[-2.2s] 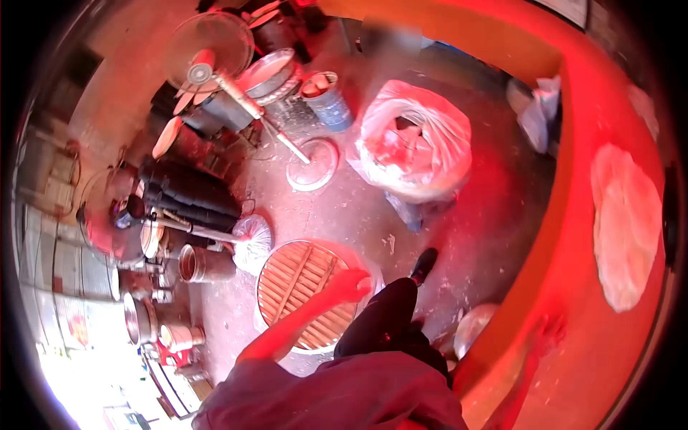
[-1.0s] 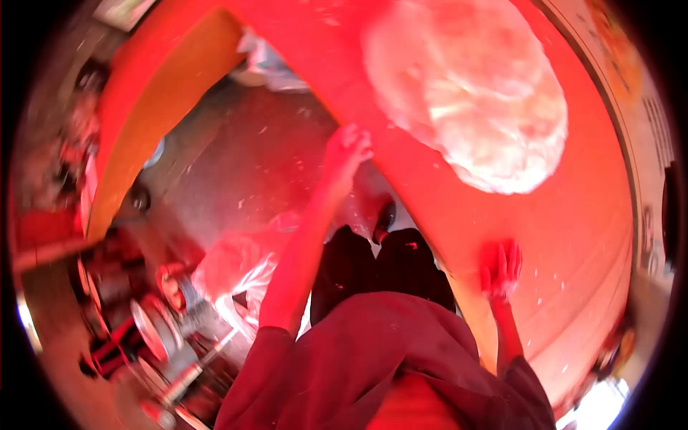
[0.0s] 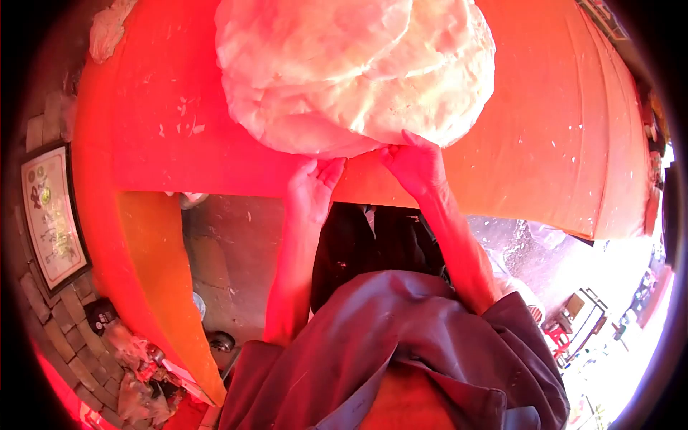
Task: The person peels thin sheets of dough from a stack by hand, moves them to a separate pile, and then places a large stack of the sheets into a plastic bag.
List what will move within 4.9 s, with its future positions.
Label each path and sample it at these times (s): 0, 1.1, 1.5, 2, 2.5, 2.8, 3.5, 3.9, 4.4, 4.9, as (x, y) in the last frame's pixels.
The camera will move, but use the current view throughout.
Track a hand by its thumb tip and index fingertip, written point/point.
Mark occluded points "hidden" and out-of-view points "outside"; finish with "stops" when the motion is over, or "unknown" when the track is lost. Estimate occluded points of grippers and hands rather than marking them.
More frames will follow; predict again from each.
large stack of thin dough sheets: (355, 62) (363, 29) (358, 47) (353, 46) (348, 43) (356, 37) (524, 58) (601, 174) (628, 195) hidden
left hand: (313, 159)/(324, 152) (346, 13)/outside (333, 67)/(347, 57) (323, 140)/(335, 135) (300, 137)/(310, 131) (292, 112)/(300, 106) (477, 98)/(467, 77) (612, 201)/(606, 175) (654, 203)/(652, 188) unknown
right hand: (411, 130)/(398, 123) (433, 66)/(420, 67) (456, 132)/(449, 130) (478, 166)/(480, 158) (486, 16)/(487, 10) outside (634, 209)/(662, 163) (640, 286)/(655, 269) (655, 251)/(663, 246) unknown

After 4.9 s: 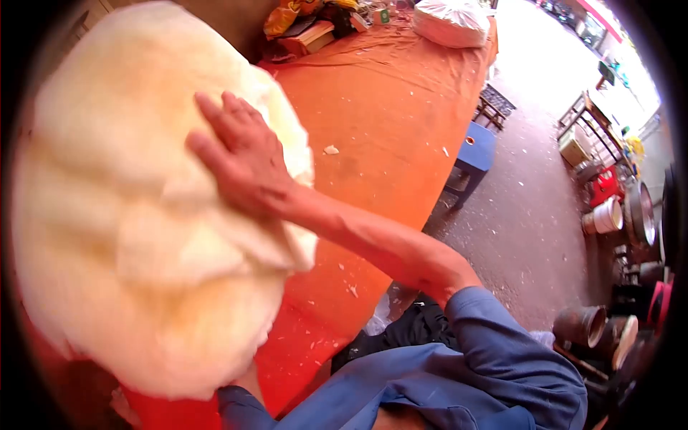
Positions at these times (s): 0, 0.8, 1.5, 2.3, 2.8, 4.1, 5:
large stack of thin dough sheets: (161, 204) (340, 134) stops
small round stack of dough sheets: hidden hidden (318, 57) (296, 55) (316, 96) (331, 117) (332, 121)
left hand: (234, 95)/(233, 84) (365, 220)/(367, 218) (339, 160)/(342, 160) (336, 135)/(342, 138) (338, 139)/(342, 135) (343, 176)/(343, 172) (342, 155)/(339, 151)
right hand: (199, 149)/(215, 104) (425, 146)/(425, 139) (357, 34)/(355, 34) (328, 35)/(327, 34) (351, 119)/(343, 117) (377, 129)/(370, 132) (372, 139)/(366, 135)

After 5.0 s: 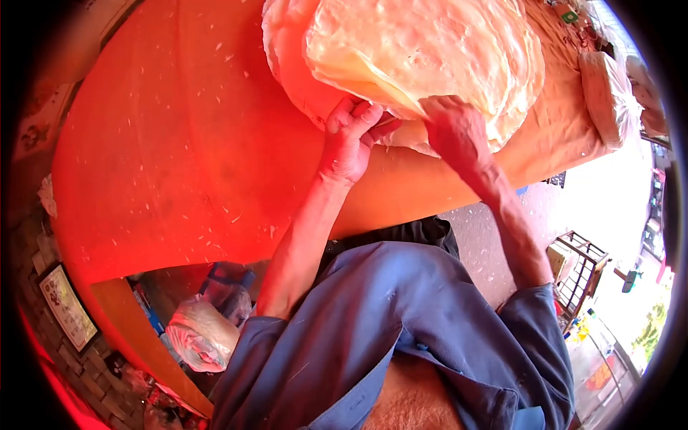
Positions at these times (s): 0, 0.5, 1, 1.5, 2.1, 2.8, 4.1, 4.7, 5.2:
small round stack of dough sheets: (409, 48) (430, 17) (441, 38) (433, 21) (386, 40) (366, 49) (390, 11) (372, 19) (395, 4)
left hand: (375, 107)/(378, 93) (381, 97)/(382, 92) (415, 93)/(422, 92) (397, 98)/(403, 97) (330, 124)/(336, 120) (321, 106)/(345, 98) (348, 72)/(351, 72) (343, 61)/(348, 53) (337, 112)/(340, 108)
right hand: (432, 115)/(431, 103) (475, 51)/(474, 54) (471, 96)/(460, 81) (484, 74)/(468, 55) (419, 97)/(408, 88) (375, 119)/(378, 103) (430, 51)/(417, 40) (385, 67)/(379, 44) (439, 48)/(437, 44)

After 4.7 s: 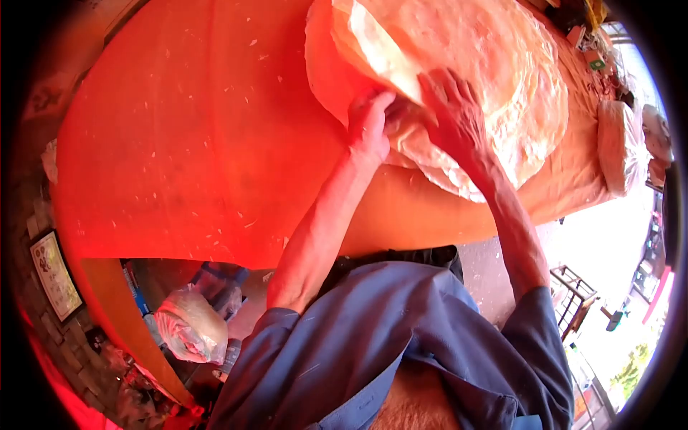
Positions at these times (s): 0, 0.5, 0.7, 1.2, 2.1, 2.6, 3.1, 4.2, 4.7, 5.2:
small round stack of dough sheets: (425, 52) (455, 45) (447, 32) (462, 34) (457, 27) (504, 18) (454, 77) (442, 74) (449, 62) (450, 73)
left hand: (388, 89)/(393, 81) (373, 139)/(376, 135) (389, 124)/(389, 119) (429, 91)/(428, 87) (404, 52)/(404, 52) (395, 82)/(397, 84) (380, 128)/(381, 127) (414, 119)/(402, 92) (408, 135)/(404, 114) (390, 120)/(394, 114)
right hand: (428, 103)/(428, 79) (487, 101)/(486, 94) (515, 51)/(518, 52) (494, 84)/(483, 70) (470, 68)/(465, 56) (523, 50)/(518, 42) (481, 134)/(471, 120) (428, 127)/(445, 114) (461, 100)/(458, 95) (444, 119)/(450, 114)

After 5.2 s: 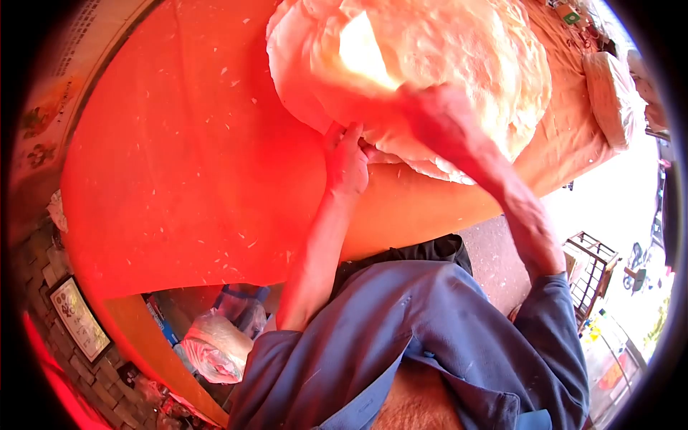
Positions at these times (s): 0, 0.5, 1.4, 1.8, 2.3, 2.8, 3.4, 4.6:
small round stack of dough sheets: (409, 59) (401, 63) (206, 121) (367, 103) (367, 116) (276, 173) (231, 208) (237, 196)
left hand: (359, 121)/(363, 113) (357, 125)/(359, 124) (257, 166)/(283, 140) (287, 142)/(290, 135) (298, 147)/(296, 140) (205, 212)/(197, 193) (202, 252)/(192, 247) (379, 132)/(370, 122)
right hand: (412, 107)/(417, 100) (364, 106)/(382, 78) (370, 157)/(337, 104) (462, 77)/(465, 73) (454, 79)/(462, 74) (360, 88)/(361, 86) (273, 176)/(279, 168) (417, 49)/(417, 35)

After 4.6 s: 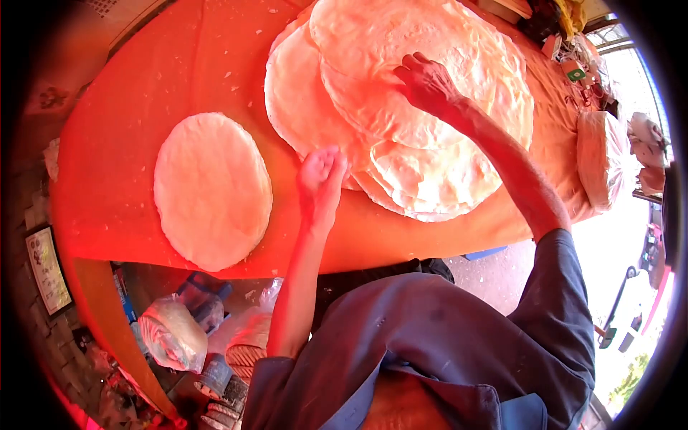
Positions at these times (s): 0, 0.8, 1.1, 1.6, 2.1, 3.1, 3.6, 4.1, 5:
few thin round dough sheets: (400, 67) (401, 71) (402, 67) (425, 89) (414, 101) (441, 105) (441, 128) (468, 89) (363, 88)
left hand: (340, 159)/(335, 149) (359, 109)/(362, 110) (370, 105)/(371, 101) (392, 165)/(396, 159) (370, 165)/(379, 163) (398, 181)/(401, 182) (411, 176)/(419, 179) (337, 177)/(336, 170) (326, 155)/(330, 159)
right hand: (397, 88)/(399, 74) (441, 119)/(444, 116) (382, 112)/(396, 92) (494, 85)/(488, 77) (417, 175)/(416, 171) (455, 165)/(449, 160) (441, 193)/(442, 172) (509, 122)/(507, 115) (392, 111)/(387, 110)

